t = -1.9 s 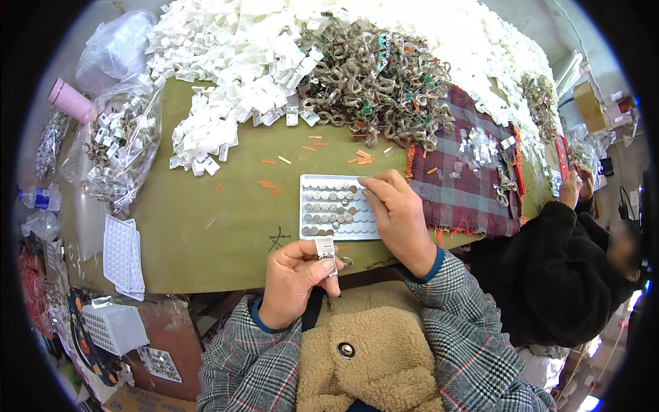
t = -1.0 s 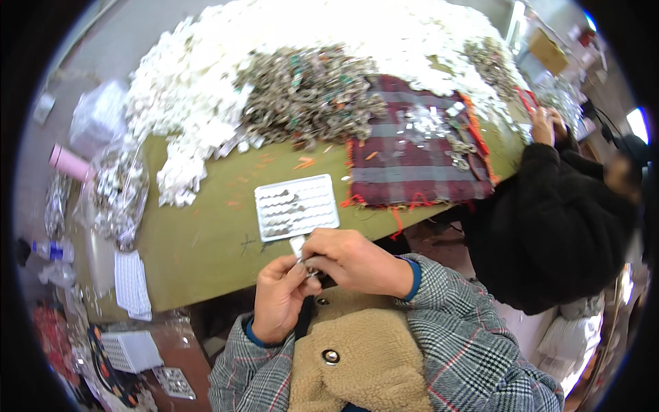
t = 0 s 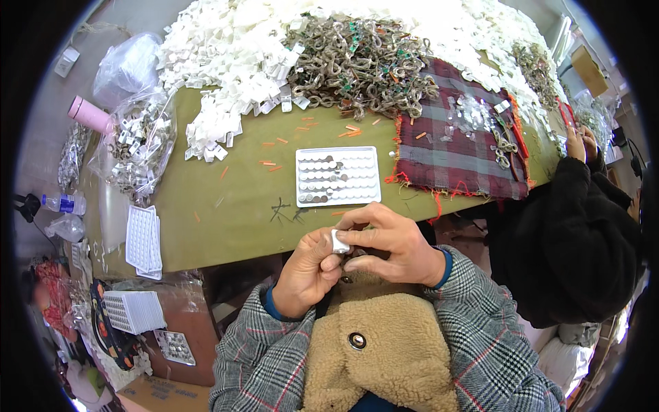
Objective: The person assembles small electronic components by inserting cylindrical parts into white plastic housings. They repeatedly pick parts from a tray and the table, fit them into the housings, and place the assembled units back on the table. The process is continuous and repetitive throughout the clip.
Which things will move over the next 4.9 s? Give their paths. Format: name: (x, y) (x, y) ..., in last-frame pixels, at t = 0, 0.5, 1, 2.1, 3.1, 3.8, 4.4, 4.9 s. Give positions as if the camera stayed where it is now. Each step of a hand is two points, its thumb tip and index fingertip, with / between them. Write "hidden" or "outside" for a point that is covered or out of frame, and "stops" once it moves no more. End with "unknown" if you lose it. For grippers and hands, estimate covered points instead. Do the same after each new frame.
white plastic housing with coiled wire: (340, 242) (350, 244) (364, 240) (382, 272) (397, 284) (397, 280) (355, 244) (356, 218)
left hand: (330, 235)/(347, 235) (336, 233)/(349, 235) (354, 232)/(364, 228) (371, 266)/(383, 257) (389, 285)/(398, 277) (390, 277)/(400, 267) (338, 240)/(354, 229) (339, 213)/(357, 202)
right hand: (350, 258)/(344, 236) (371, 245)/(373, 231) (427, 143)/(429, 138) (390, 272)/(394, 266) (445, 212)/(459, 187) (416, 249)/(408, 247) (453, 146)/(455, 143) (383, 211)/(380, 200)

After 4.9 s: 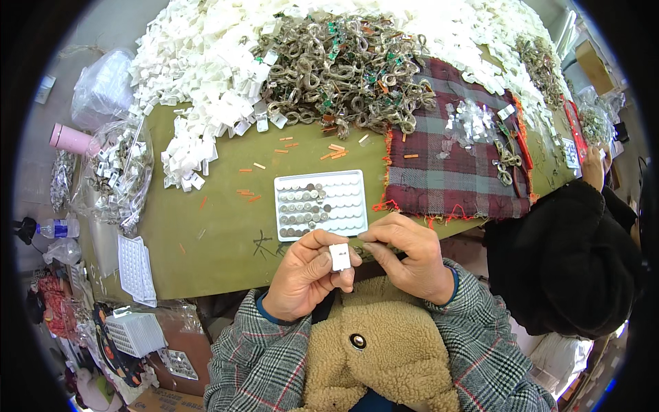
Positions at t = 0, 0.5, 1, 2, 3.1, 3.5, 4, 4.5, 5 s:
white plastic housing with coiled wire: (340, 256) (334, 266) (338, 281) (385, 338) (331, 305) (256, 272) (247, 222) (244, 215) (252, 224)
coiled wire with small circuit board: hidden hidden hidden hidden hidden hidden hidden (359, 97) (332, 177)
left hand: (321, 253)/(340, 239) (317, 264)/(334, 249) (328, 280)/(345, 263) (382, 345)/(394, 336) (316, 305)/(339, 285) (237, 273)/(257, 252) (227, 219)/(247, 203) (228, 214)/(245, 196) (257, 223)/(267, 212)
right hand: (369, 246)/(366, 236) (380, 237)/(377, 228) (407, 314)/(407, 313) (435, 342)/(420, 342) (360, 300)/(360, 292) (369, 230)/(367, 222) (355, 133)/(362, 126) (368, 105)/(373, 105) (344, 188)/(348, 180)

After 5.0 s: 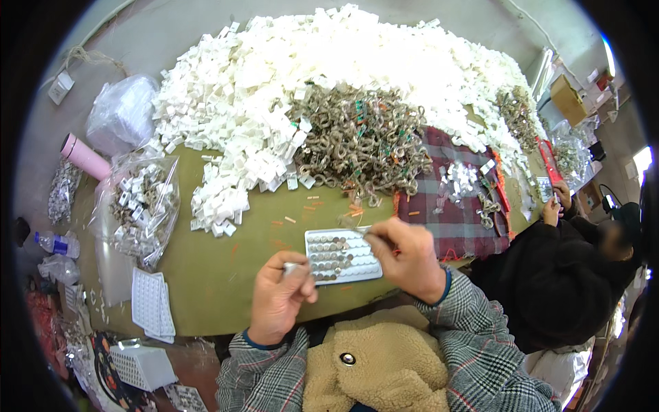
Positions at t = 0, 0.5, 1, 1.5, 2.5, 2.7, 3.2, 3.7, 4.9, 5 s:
white plastic housing with coiled wire: (291, 269) (343, 294) (362, 295) (361, 299) (371, 298) (378, 299) (366, 295) (351, 291) hidden hidden
coiled wire with small circuit board: (360, 232) (370, 263) (399, 288) (407, 302) (404, 282) (407, 287) (401, 264) hidden hidden (395, 257)
left hand: (297, 268)/(303, 259) (363, 292)/(362, 288) (378, 292)/(379, 274) (381, 298)/(379, 291) (370, 296)/(383, 282) (377, 303)/(383, 288) (355, 294)/(368, 278) (336, 286)/(352, 277) (213, 205)/(207, 200) (203, 199)/(200, 197)
right hand: (370, 240)/(373, 235) (384, 264)/(373, 252) (400, 280)/(388, 267) (395, 294)/(391, 277) (410, 278)/(407, 272) (410, 278)/(406, 275) (408, 265)/(406, 262) (374, 287)/(373, 280) (394, 270)/(395, 264) (399, 256)/(399, 250)

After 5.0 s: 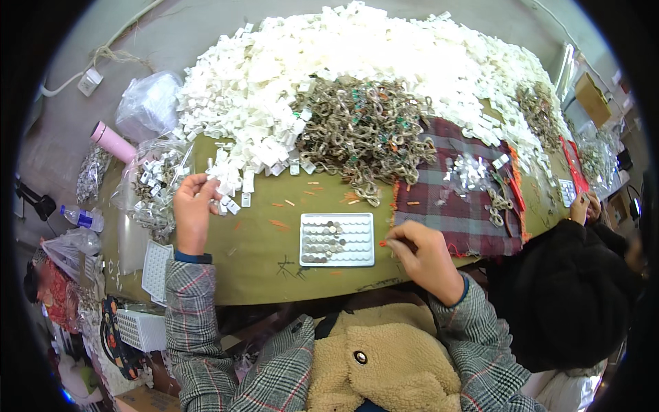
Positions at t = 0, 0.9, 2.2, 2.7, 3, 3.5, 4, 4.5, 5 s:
white plastic housing with coiled wire: hidden (340, 283) (326, 284) (329, 285) (330, 281) (332, 286) (314, 291) hidden hidden
white hinged plastic housing: (215, 186) (346, 253) (345, 269) (351, 272) (348, 266) (352, 271) (329, 279) (334, 291) (335, 298)
coiled wire with small circuit board: (389, 246) (374, 260) (360, 290) (369, 292) (362, 274) (364, 277) (358, 292) (357, 293) (358, 301)
left hand: (214, 181)/(212, 178) (335, 254)/(355, 251) (344, 284)/(347, 270) (351, 285)/(354, 276) (350, 278)/(349, 268) (357, 283)/(353, 273) (338, 288)/(331, 276) (345, 298)/(338, 285) (348, 308)/(337, 287)
right hand: (393, 245)/(393, 239) (379, 269)/(377, 262) (362, 288)/(358, 283) (364, 292)/(363, 286) (360, 291)/(364, 275) (365, 290)/(370, 282) (365, 298)/(362, 274) (357, 298)/(362, 290) (364, 304)/(366, 300)

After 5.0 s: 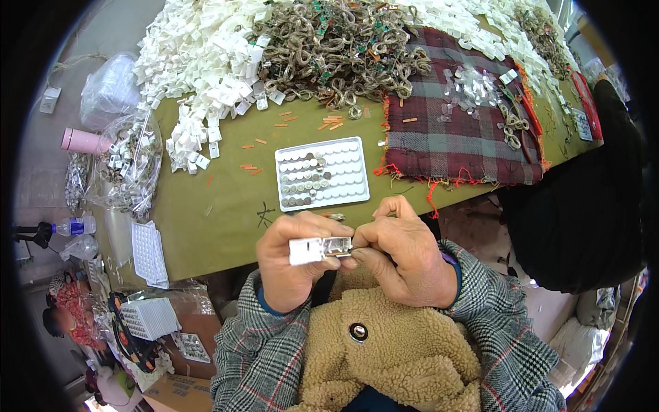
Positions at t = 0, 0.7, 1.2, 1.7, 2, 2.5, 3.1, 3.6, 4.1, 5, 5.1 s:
white hinged plastic housing: (319, 249) (331, 262) (319, 255) (336, 209) (267, 166) hidden hidden hidden hidden hidden hidden
white hinged plastic housing: hidden hidden hidden hidden hidden hidden hidden hidden hidden (302, 169) (326, 183)
coiled wire with small circuit board: (350, 250) (353, 241) (361, 229) (368, 217) (399, 172) (417, 171) (427, 163) (414, 163) (411, 166) (358, 163) (350, 175)
left hand: (338, 262)/(321, 235) (334, 257)/(326, 249) (332, 249)/(318, 239) (342, 218)/(342, 209) (271, 179)/(270, 169) (216, 53)/(213, 45) (198, 118)/(196, 107) (206, 184)/(205, 168) (244, 140)/(234, 147) (293, 185)/(287, 190) (318, 201)/(309, 199)
right hand: (360, 252)/(361, 248) (366, 238)/(359, 223) (346, 247)/(341, 240) (369, 213)/(359, 206) (407, 173)/(399, 163) (420, 168)/(414, 163) (431, 164)/(430, 159) (421, 164)/(419, 160) (417, 169)/(415, 165) (376, 164)/(371, 161) (352, 166)/(346, 162)

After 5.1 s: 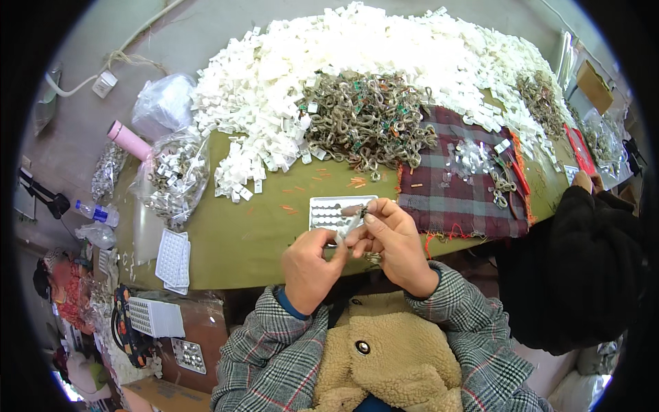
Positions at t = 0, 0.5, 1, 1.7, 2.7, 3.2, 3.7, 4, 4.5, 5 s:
white plastic housing with coiled wire: hidden (324, 265) (318, 259) (311, 260) (317, 267) (314, 270) (331, 278) hidden hidden hidden
white hinged plastic housing: (348, 228) (343, 259) (330, 249) (326, 253) (328, 255) (327, 260) (354, 259) (343, 259) (336, 255) (327, 249)
coiled wire with small circuit board: (368, 221) (365, 241) (347, 258) (341, 260) (348, 267) (350, 267) (371, 274) (360, 272) (354, 270) (344, 265)
left hand: (340, 240)/(333, 238) (346, 264)/(349, 252) (335, 261)/(338, 246) (336, 262)/(334, 250) (330, 262)/(337, 252) (331, 266)/(335, 255) (351, 274)/(354, 269) (339, 268)/(343, 265) (326, 259)/(339, 257) (317, 252)/(331, 247)
right hand: (370, 215)/(366, 212) (364, 236)/(362, 233) (350, 260)/(348, 253) (356, 269)/(348, 256) (353, 271)/(359, 266) (351, 271)/(356, 269) (360, 276)/(363, 266) (367, 251)/(365, 244) (362, 231)/(356, 220) (370, 225)/(356, 207)

